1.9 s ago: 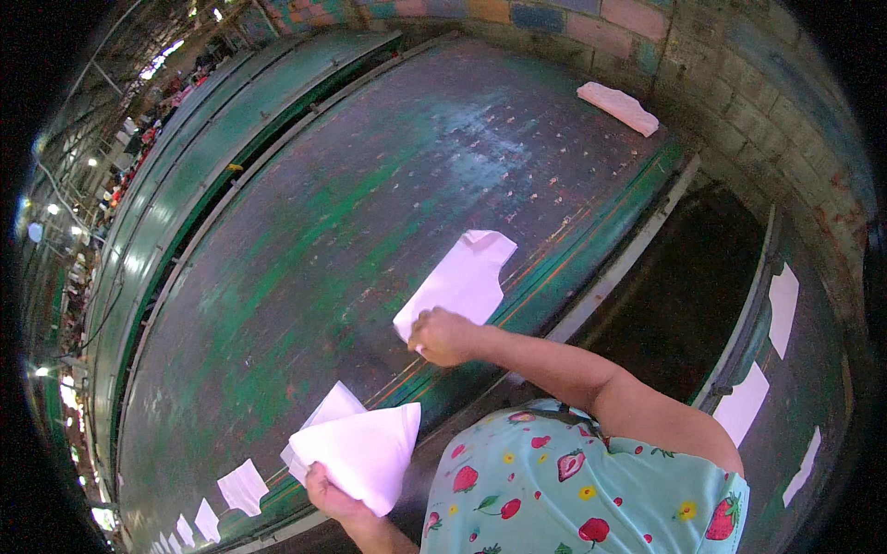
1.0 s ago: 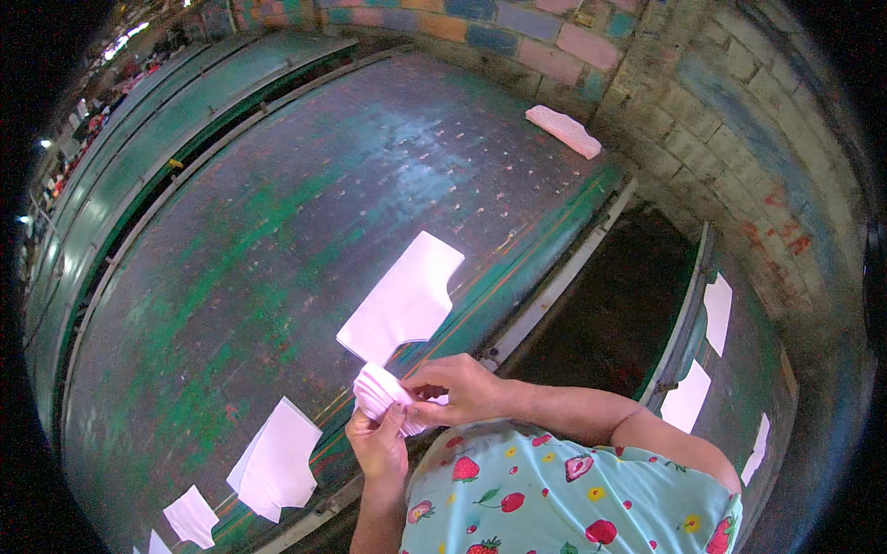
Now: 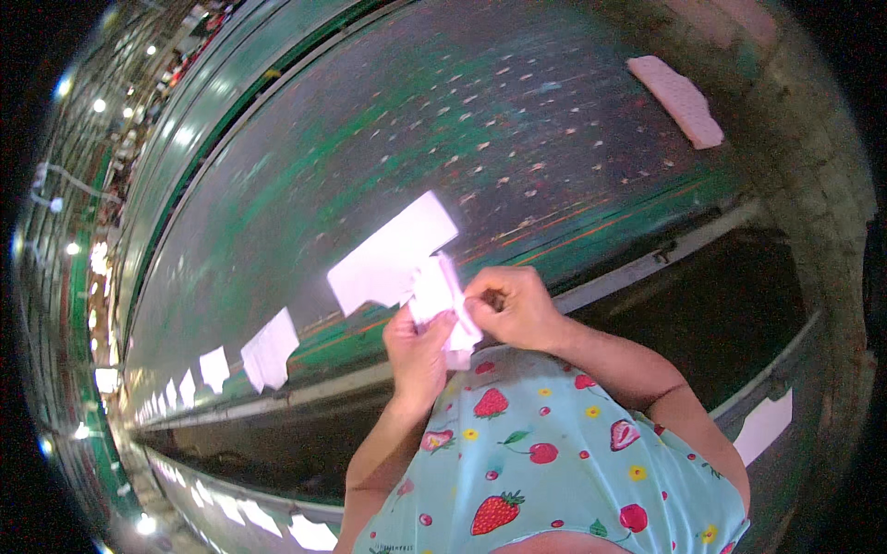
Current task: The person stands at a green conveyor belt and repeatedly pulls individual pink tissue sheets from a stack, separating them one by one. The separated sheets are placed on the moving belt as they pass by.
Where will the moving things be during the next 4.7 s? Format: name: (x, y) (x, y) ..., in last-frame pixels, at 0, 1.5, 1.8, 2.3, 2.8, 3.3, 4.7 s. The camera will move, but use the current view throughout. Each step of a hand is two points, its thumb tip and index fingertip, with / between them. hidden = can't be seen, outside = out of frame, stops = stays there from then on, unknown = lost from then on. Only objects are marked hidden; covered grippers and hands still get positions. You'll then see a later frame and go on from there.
stack of plain pink fabric pieces: (441, 298) (446, 294) (435, 296) (555, 250) (668, 218) (736, 192) (729, 58)
single pink fabric piece: hidden hidden (498, 260) (606, 199) (632, 183) stops
left hand: (451, 314)/(445, 296) (470, 303)/(460, 281) (422, 278)/(419, 262) (517, 235)/(514, 222) (666, 220)/(667, 218) (732, 177)/(725, 173) (694, 145)/(681, 162)
right hand: (471, 307)/(471, 304) (476, 319)/(476, 315) (530, 246)/(523, 246) (674, 171)/(663, 163) (706, 198)/(697, 163) (753, 214)/(736, 196) (732, 51)/(719, 45)

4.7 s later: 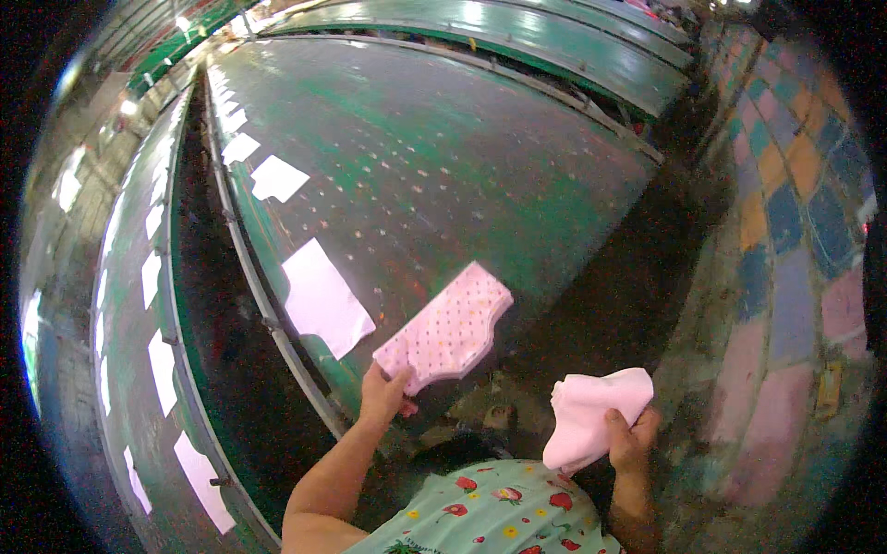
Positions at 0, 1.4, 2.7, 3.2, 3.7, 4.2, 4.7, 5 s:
stack of plain pink fabric pieces: (593, 413) (697, 142) (650, 105) (620, 95) (625, 113) (580, 91) (544, 72) (607, 94)
stack of polka-dot pink fabric pieces: (445, 330) (448, 313) (584, 180) (590, 179) (640, 170) (630, 119) (587, 153) (592, 149)
left hand: (406, 368)/(393, 361) (420, 309)/(406, 316) (606, 191)/(599, 200) (609, 186)/(606, 195) (659, 163)/(655, 170) (641, 101)/(639, 107) (622, 145)/(622, 153) (618, 121)/(597, 107)
right hand: (608, 416)/(615, 393) (708, 124)/(705, 124) (646, 92)/(638, 95) (617, 88)/(610, 91) (624, 109)/(618, 115) (578, 87)/(572, 93) (543, 69)/(534, 75) (602, 79)/(601, 90)

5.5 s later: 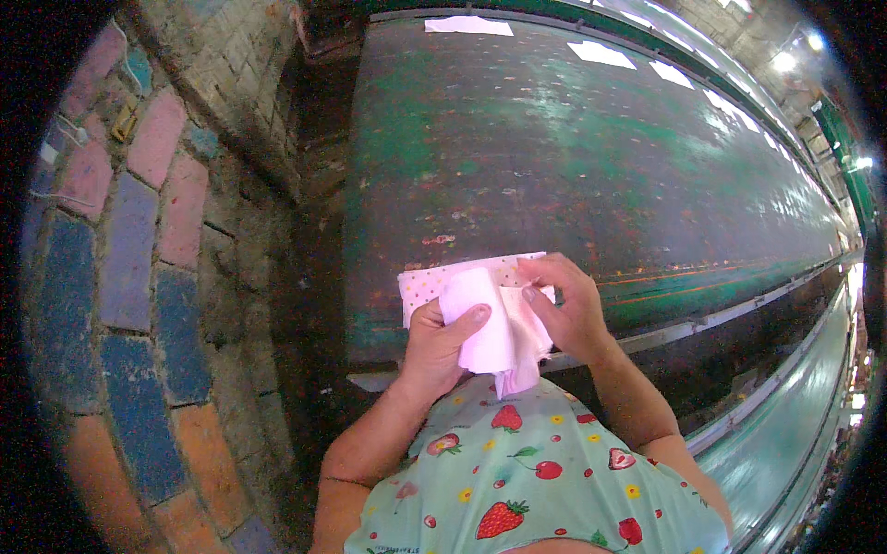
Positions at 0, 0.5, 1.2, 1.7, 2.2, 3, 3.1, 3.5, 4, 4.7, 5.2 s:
stack of plain pink fabric pieces: (495, 328) (513, 320) (580, 318) (612, 304) (629, 299) (620, 308) (618, 308) (617, 310) (614, 313) (606, 322) (607, 326)
left hand: (480, 311)/(488, 296) (519, 317)/(524, 306) (581, 315)/(576, 300) (615, 311)/(610, 296) (629, 304)/(628, 291) (622, 308)/(613, 295) (622, 307)/(613, 294) (624, 312)/(615, 300) (614, 313)/(610, 303) (606, 327)/(606, 326) (608, 331)/(609, 328)
right hand: (528, 295)/(519, 266) (538, 317)/(544, 310) (596, 299)/(595, 297) (626, 297)/(622, 296) (644, 296)/(643, 296) (637, 305)/(630, 305) (634, 304)/(628, 304) (628, 310)/(624, 313) (626, 317)/(623, 316) (623, 331)/(623, 327) (624, 328)/(621, 319)

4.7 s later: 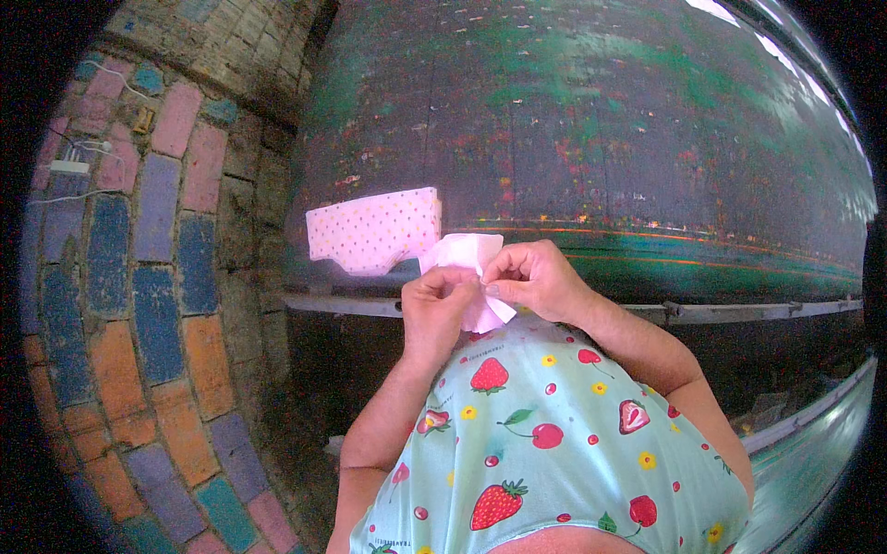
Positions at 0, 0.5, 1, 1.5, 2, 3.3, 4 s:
stack of plain pink fabric pieces: (467, 274) (468, 279) (472, 276) (485, 266) (482, 264) (348, 297) (343, 316)
single pink fabric piece: hidden hidden hidden hidden hidden (602, 187) (446, 135)
left hand: (471, 281)/(475, 280) (476, 286)/(477, 283) (470, 283)/(451, 258) (481, 274)/(461, 252) (483, 271)/(467, 232) (288, 312)/(315, 254) (326, 312)/(338, 276)
right hand: (489, 290)/(492, 285) (491, 287)/(489, 273) (496, 266)/(495, 252) (500, 276)/(505, 274) (492, 272)/(497, 274) (661, 124)/(653, 110) (369, 178)/(364, 168)

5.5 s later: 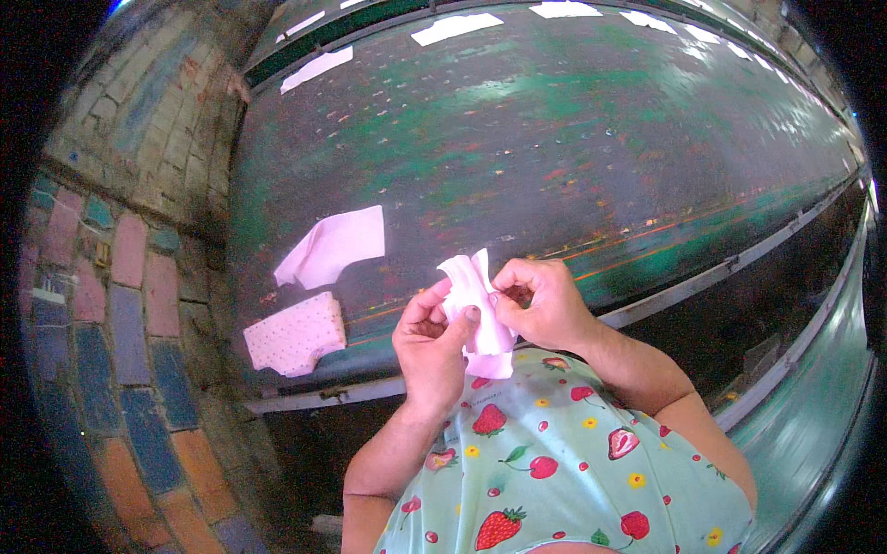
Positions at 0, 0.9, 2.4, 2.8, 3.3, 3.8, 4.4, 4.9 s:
stack of plain pink fabric pieces: (477, 312) (437, 293) (475, 300) (467, 312) (478, 312) (458, 318) (477, 335) (562, 326)
single pink fabric piece: hidden (497, 285) (537, 237) stops
single pink fabric piece: hidden hidden hidden hidden hidden (610, 254) (706, 180) (692, 188)
left hand: (471, 313)/(450, 283) (415, 296)/(396, 266) (478, 312)/(462, 281) (482, 325)/(466, 297) (485, 323)/(465, 307) (380, 332)/(385, 304) (438, 345)/(420, 303) (561, 335)/(551, 296)
right hand: (492, 300)/(498, 297) (530, 247)/(533, 249) (510, 295)/(502, 287) (501, 326)/(501, 319) (509, 323)/(514, 320) (681, 221)/(681, 211) (691, 174)/(685, 168) (577, 340)/(549, 301)

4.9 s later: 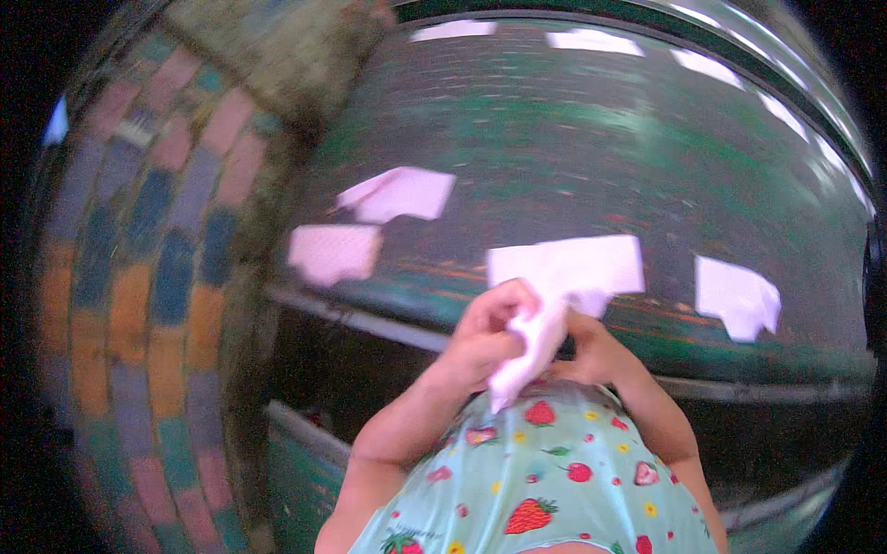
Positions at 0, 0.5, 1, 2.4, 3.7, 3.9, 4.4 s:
stack of plain pink fabric pieces: (528, 349) (572, 328) (543, 328) (715, 365) (793, 353) (794, 356) (812, 356)
stack of polka-dot pink fabric pieces: (334, 252) (332, 250) (348, 257) (561, 306) (777, 384) (777, 374) (822, 367)
left hand: (514, 352)/(524, 315) (346, 251)/(330, 243) (318, 250)/(303, 249) (515, 278)/(501, 250) (765, 374)/(743, 346) (760, 366)/(744, 340) (809, 359)/(806, 340)
right hand: (541, 372)/(534, 323) (592, 317)/(594, 293) (561, 327)/(565, 305) (738, 349)/(731, 338) (805, 359)/(805, 344) (809, 372)/(808, 364) (824, 348)/(821, 346)

